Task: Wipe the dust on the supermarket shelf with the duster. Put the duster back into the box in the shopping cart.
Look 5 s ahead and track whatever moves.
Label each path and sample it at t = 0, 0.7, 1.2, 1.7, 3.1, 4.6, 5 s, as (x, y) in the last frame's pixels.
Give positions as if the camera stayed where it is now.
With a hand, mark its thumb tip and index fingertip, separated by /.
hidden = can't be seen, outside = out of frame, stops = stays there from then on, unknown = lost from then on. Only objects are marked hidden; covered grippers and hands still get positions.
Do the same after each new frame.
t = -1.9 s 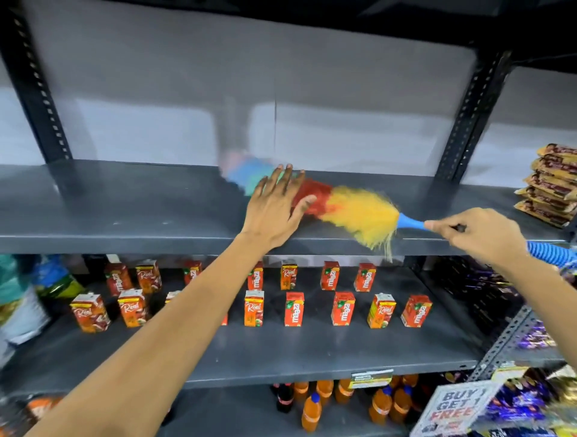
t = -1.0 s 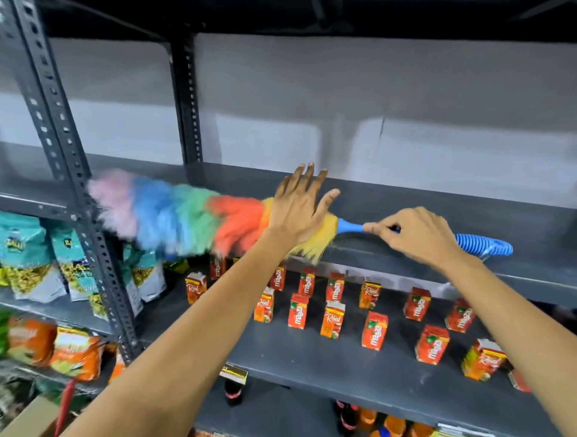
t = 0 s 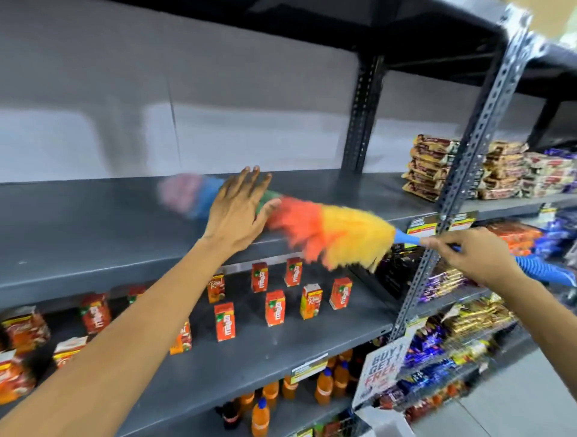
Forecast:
rainbow feather duster with blue handle: (353, 234) (277, 207) (156, 226) (167, 208) (146, 246) (444, 420) outside
left hand: (276, 200)/(266, 173) (244, 200)/(231, 177) (151, 209)/(137, 184) (130, 211)/(115, 186) (226, 177)/(220, 155) (401, 376)/(394, 351) outside
right hand: (425, 240)/(427, 245) (312, 221)/(327, 222) (206, 223)/(221, 225) (212, 215)/(231, 216) (259, 251)/(261, 260) (486, 408)/(495, 399) outside

